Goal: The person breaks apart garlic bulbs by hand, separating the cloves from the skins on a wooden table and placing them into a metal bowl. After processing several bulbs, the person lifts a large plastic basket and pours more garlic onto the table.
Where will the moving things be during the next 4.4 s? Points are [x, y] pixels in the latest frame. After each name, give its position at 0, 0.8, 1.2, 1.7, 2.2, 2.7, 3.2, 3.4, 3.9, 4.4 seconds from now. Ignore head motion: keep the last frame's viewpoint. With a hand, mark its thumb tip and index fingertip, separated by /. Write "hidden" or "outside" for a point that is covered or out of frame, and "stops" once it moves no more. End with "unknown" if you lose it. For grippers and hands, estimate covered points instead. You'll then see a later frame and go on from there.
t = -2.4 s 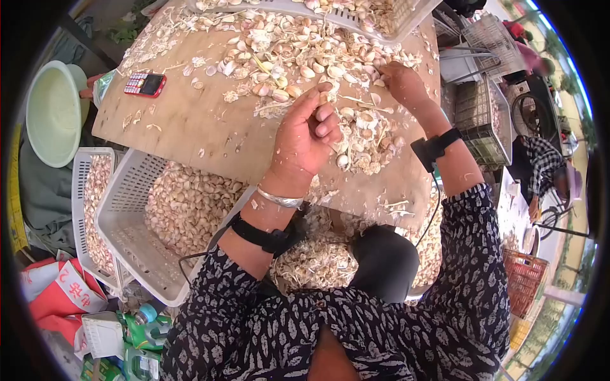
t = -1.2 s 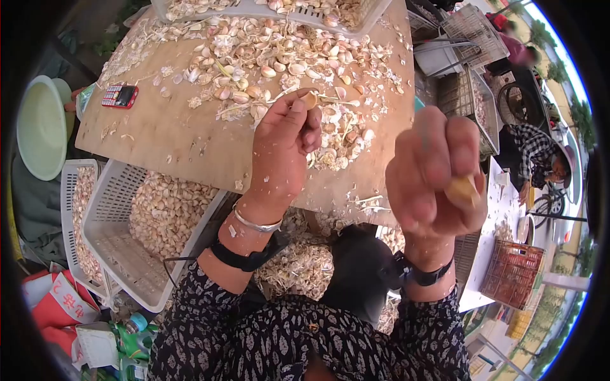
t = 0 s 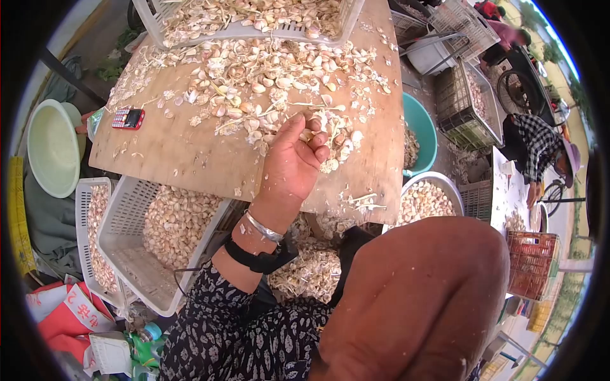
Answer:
handful of garlic cloves: [308, 134] [309, 151] [289, 132] [314, 150] [276, 144] [257, 139] [269, 139] [272, 141] [240, 143] [241, 142]
garlic clove: hidden hidden [347, 59] [313, 99] [278, 124] hidden hidden hidden hidden hidden
garlic clove: hidden hidden hidden hidden hidden [325, 82] [223, 312] hidden hidden hidden
piece of garlic bulb: hidden hidden hidden hidden hidden hidden hidden hidden [284, 74] [229, 118]
left hand: [298, 118]/[307, 114] [288, 126]/[306, 124] [279, 108]/[287, 114] [307, 109]/[316, 114] [269, 120]/[277, 119] [242, 110]/[250, 116] [253, 114]/[265, 117] [258, 117]/[269, 119] [221, 122]/[234, 116] [221, 120]/[233, 117]
right hand: [420, 362]/[384, 367] [317, 136]/[306, 130] [344, 59]/[349, 60] [328, 103]/[324, 93] [347, 107]/[338, 103] [324, 82]/[320, 81] [208, 273]/[188, 257] [208, 308]/[184, 296] [281, 73]/[284, 70] [230, 132]/[229, 98]

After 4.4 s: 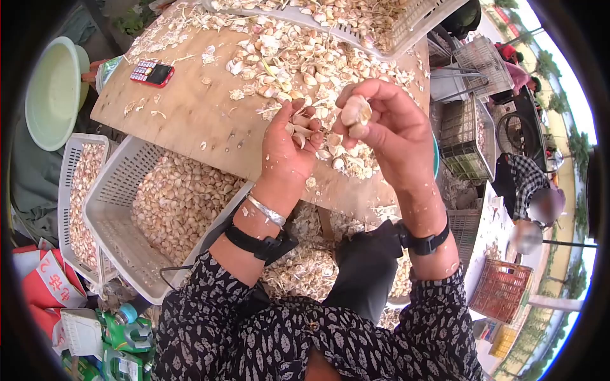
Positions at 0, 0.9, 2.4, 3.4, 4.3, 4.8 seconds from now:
handful of garlic cloves: [300, 130] [313, 132] hidden hidden hidden hidden
piece of garlic bulb: [356, 111] outside hidden hidden hidden hidden
pinkish garlic clove: hidden hidden hidden [393, 183] [408, 229] [419, 206]
left hand: [286, 102]/[297, 103] [304, 107]/[314, 109] unknown
right hand: [356, 127]/[358, 91] outside unknown

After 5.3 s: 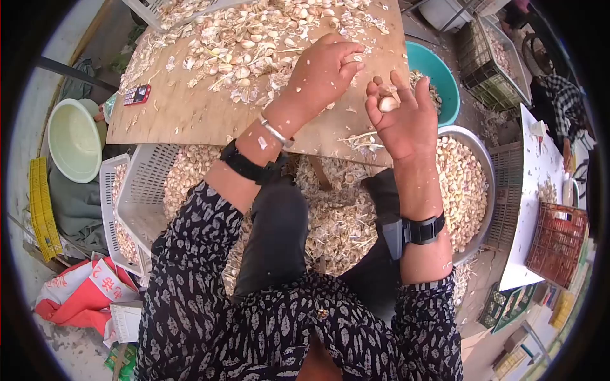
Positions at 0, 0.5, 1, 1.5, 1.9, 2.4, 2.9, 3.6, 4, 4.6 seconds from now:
pinkish garlic clove: [388, 103] [401, 100] [383, 93] [364, 86] [352, 290] [290, 318] [244, 333] hidden hidden hidden
piece of garlic bulb: [356, 57] [362, 71] [323, 117] [192, 303] [300, 274] [242, 301] [206, 316] hidden hidden hidden
left hand: [358, 63]/[359, 54] [360, 79]/[362, 66] unknown
right hand: [414, 78]/[393, 75] [407, 78]/[400, 82] [337, 92]/[337, 81] [339, 90]/[348, 83] [304, 286]/[313, 254] unknown

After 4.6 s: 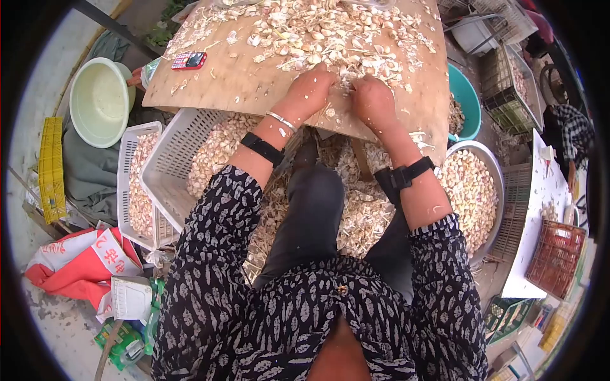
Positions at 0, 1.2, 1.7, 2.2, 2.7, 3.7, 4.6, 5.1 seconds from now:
small handful of garlic cloves: hidden [399, 84] [407, 93] [419, 93] hidden hidden hidden hidden
left hand: [327, 86]/[330, 85] [366, 88]/[375, 80] [401, 72]/[402, 64] [417, 85]/[414, 76] [378, 103]/[377, 102] outside [316, 73]/[321, 67] [393, 78]/[393, 70]
right hand: [358, 96]/[358, 91] [400, 84]/[400, 80] [419, 81]/[406, 80] [421, 75]/[417, 73] [378, 85]/[375, 85] [386, 53]/[384, 56] [421, 81]/[416, 81] [432, 76]/[425, 75]

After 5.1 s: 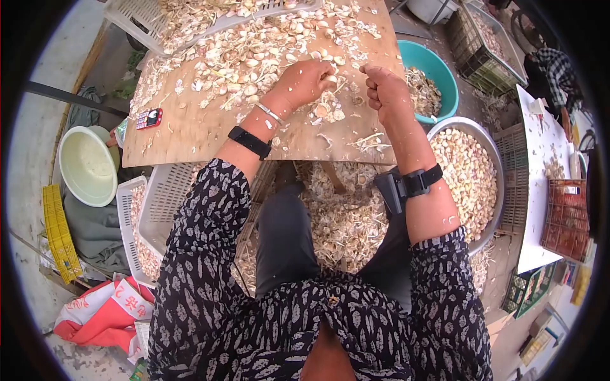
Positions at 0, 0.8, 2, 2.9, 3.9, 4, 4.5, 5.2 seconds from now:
piece of garlic bulb: [330, 80] hidden [351, 65] [322, 82] [566, 241] [407, 44] [348, 68] hidden
left hand: [330, 85]/[328, 76] outside [352, 69]/[352, 60] [330, 84]/[332, 75] [577, 251]/[586, 213] [424, 56]/[423, 34] [352, 74]/[356, 55] [517, 123]/[520, 96]
right hand: [368, 69]/[362, 70] [370, 68]/[364, 70] [364, 68]/[364, 67] [337, 79]/[335, 82] [379, 67]/[373, 70] [393, 61]/[383, 61] [361, 70]/[352, 66] [349, 76]/[345, 81]

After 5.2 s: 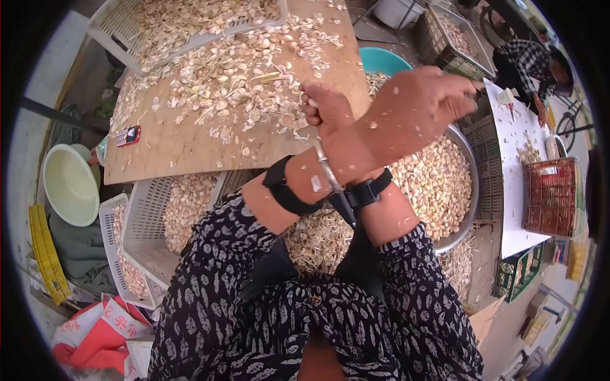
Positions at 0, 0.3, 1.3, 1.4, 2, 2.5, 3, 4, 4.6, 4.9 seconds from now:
small handful of garlic cloves: hidden hidden [337, 91] [339, 91] [344, 89] [328, 87] [320, 95] hidden hidden hidden
pale garlic clove: hidden hidden hidden hidden [295, 50] [285, 96] [260, 288] hidden hidden hidden
left hand: [457, 103]/[460, 79] [294, 43]/[297, 40] [251, 64]/[251, 60] [259, 63]/[257, 61] [292, 53]/[295, 46] outside [249, 286]/[269, 286] [210, 113]/[215, 110] [211, 114]/[223, 111] [216, 109]/[223, 110]
right hand: [307, 85]/[304, 90] [354, 77]/[350, 78] [333, 74]/[329, 75] [334, 75]/[330, 75] [349, 69]/[336, 74] [367, 68]/[325, 65] [322, 70]/[307, 75] [366, 119]/[364, 113] [274, 71]/[272, 69] [254, 85]/[247, 80]

